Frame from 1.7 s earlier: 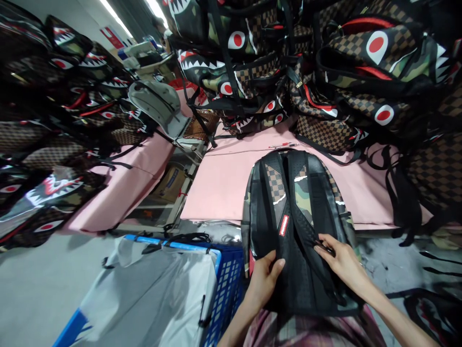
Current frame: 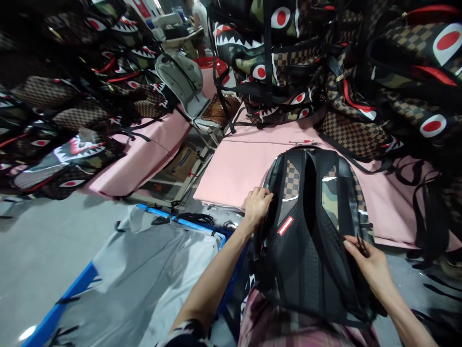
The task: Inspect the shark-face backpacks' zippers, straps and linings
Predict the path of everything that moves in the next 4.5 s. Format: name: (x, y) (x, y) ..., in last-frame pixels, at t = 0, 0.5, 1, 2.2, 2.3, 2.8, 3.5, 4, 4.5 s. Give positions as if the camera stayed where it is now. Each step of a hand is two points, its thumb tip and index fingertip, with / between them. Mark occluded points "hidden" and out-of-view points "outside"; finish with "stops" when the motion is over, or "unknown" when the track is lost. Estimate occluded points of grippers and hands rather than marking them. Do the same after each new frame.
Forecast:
small black thread snips: (362, 247) (360, 246) (395, 234) (284, 196) (285, 196) (280, 196) (284, 195) (280, 203) (279, 206)
left hand: (270, 199)/(272, 196) (235, 188)/(237, 179) (268, 197)/(270, 197) (272, 196)/(274, 199) (271, 196)/(274, 200) (271, 195)/(275, 197) (264, 194)/(269, 200) (273, 207)/(275, 208) (270, 207)/(273, 209)
right hand: (344, 242)/(342, 238) (344, 243)/(343, 238) (367, 218)/(368, 211) (287, 198)/(286, 197) (289, 199)/(287, 197) (285, 197)/(284, 195) (285, 198)/(285, 198) (286, 204)/(286, 204) (284, 207)/(284, 209)

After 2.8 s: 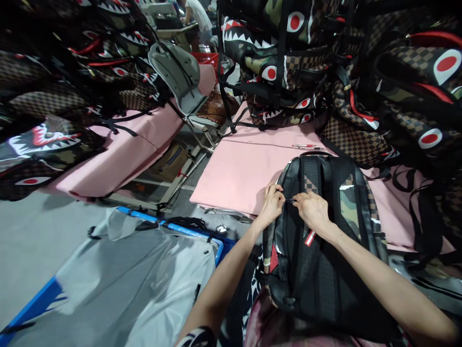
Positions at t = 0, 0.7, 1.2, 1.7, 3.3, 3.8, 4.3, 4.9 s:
shark-face checkered camo backpack: (325, 239) (326, 240) (327, 243) (326, 242) (326, 243) (318, 246) (324, 248) (335, 248)
small black thread snips: (291, 200) (295, 200) (292, 208) (291, 211) (316, 209) (400, 266) (402, 265) (406, 228)
left hand: (281, 199)/(285, 201) (275, 198)/(279, 205) (283, 212)/(285, 212) (280, 212)/(283, 214) (266, 214)/(262, 205) (268, 212)/(270, 207) (270, 216)/(271, 209) (278, 195)/(285, 208)
right hand: (296, 202)/(294, 200) (297, 203)/(296, 203) (299, 209)/(297, 209) (296, 212)/(296, 214) (321, 218)/(317, 206) (392, 255)/(380, 240) (396, 255)/(381, 239) (397, 215)/(374, 205)

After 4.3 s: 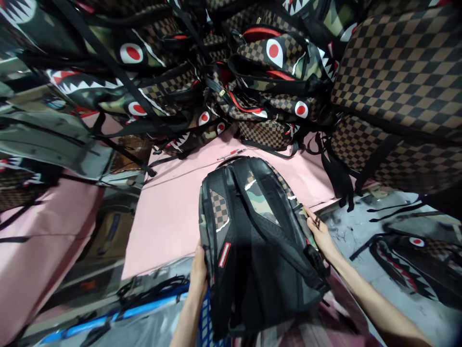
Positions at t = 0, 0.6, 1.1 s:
shark-face checkered camo backpack: (258, 246) (260, 244) (209, 216)
small black thread snips: (317, 223) (302, 194) (295, 198)
left hand: (202, 246)/(206, 236) (192, 226)/(214, 229) (107, 259)/(137, 240)
right hand: (307, 219)/(302, 208) (288, 188)/(280, 184) (277, 196)/(266, 187)

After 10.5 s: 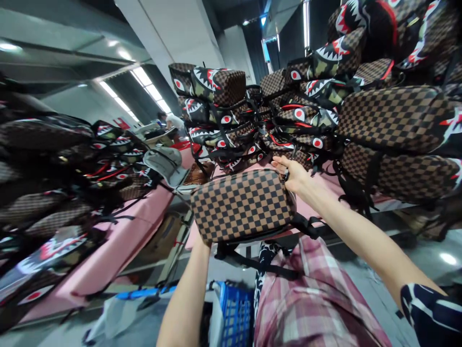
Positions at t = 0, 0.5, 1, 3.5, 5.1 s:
small black thread snips: hidden (308, 227) (314, 238) (328, 192) (328, 192)

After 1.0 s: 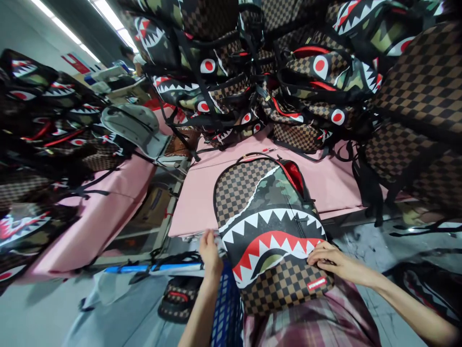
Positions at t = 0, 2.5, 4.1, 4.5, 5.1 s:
shark-face checkered camo backpack: (271, 234) (269, 239) hidden (274, 218) (280, 237)
small black thread snips: (326, 260) (345, 191) stops
left hand: (212, 229)/(214, 224) (294, 236)/(299, 221) unknown

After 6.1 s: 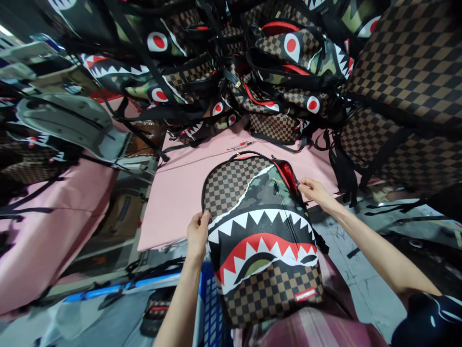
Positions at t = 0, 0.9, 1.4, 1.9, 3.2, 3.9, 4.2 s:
shark-face checkered camo backpack: (261, 241) (254, 254) (283, 235) (278, 235) (252, 251) (252, 251) (257, 264)
small black thread snips: (300, 183) (272, 197) hidden hidden (330, 234) (324, 231) (322, 188)
left hand: (209, 212)/(211, 212) (203, 218)/(204, 220) (229, 212)/(234, 221) (223, 204)/(219, 220) (192, 280)/(204, 273) (192, 264)/(198, 268) (193, 223)/(198, 230)
right hand: (296, 187)/(295, 189) (263, 211)/(253, 201) (312, 184)/(315, 183) (310, 186)/(315, 184) (314, 252)/(316, 254) (305, 238)/(310, 237) (299, 199)/(304, 197)

